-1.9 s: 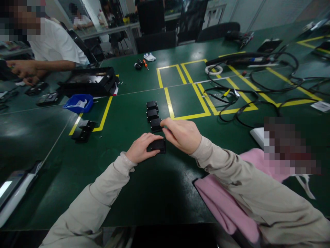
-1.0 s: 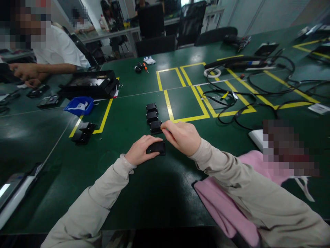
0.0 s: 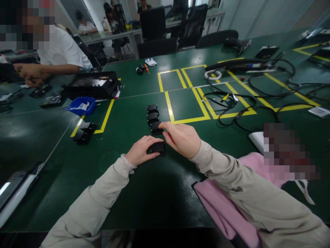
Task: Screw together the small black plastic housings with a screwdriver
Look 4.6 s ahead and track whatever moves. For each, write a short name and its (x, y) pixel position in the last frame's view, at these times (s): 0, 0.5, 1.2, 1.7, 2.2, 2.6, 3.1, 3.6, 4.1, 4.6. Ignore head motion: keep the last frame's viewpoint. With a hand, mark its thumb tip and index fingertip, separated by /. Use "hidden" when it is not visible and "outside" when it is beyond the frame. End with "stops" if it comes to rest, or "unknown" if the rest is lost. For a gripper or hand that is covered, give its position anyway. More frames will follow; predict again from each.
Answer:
small purple-handled screwdriver: (165, 136) (165, 137) (166, 132) (166, 131) (166, 133) (166, 131) stops
left hand: (159, 153)/(162, 142) (159, 153)/(162, 142) (160, 154)/(162, 142) (159, 153)/(162, 141) (159, 153)/(162, 141) (159, 152)/(162, 141) (160, 152)/(161, 140) (164, 143)/(162, 139) (167, 142)/(162, 140) (166, 139)/(163, 138)

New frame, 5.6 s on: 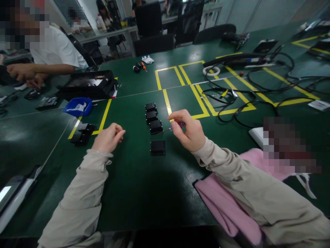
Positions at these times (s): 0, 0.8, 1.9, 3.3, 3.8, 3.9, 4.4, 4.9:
small purple-handled screwdriver: (174, 127) (173, 129) (172, 116) (172, 118) (174, 126) (171, 128) (169, 130) (168, 132)
left hand: (125, 131)/(122, 134) (102, 135)/(100, 136) (139, 146)/(140, 136) (141, 144)/(162, 139) (155, 149)/(156, 140) (156, 149)/(155, 140) stops
right hand: (173, 123)/(168, 120) (169, 127)/(165, 125) (170, 120)/(168, 117) (169, 121)/(166, 117) (166, 125)/(170, 128) (164, 128)/(168, 130) (161, 132)/(165, 132) (160, 132)/(163, 132)

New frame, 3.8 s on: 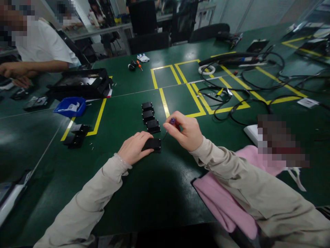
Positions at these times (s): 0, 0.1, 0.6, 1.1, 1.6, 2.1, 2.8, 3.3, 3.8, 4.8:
small purple-handled screwdriver: (171, 125) (168, 127) (166, 130) (165, 131) (162, 135) (161, 133) stops
right hand: (163, 124)/(167, 127) (161, 128)/(165, 129) (157, 132)/(162, 132) (157, 132)/(160, 132) (156, 133)/(161, 133) (160, 132)/(156, 128) (161, 133)/(156, 128) (157, 135)/(156, 132) (154, 135)/(154, 131) (156, 134)/(156, 130)

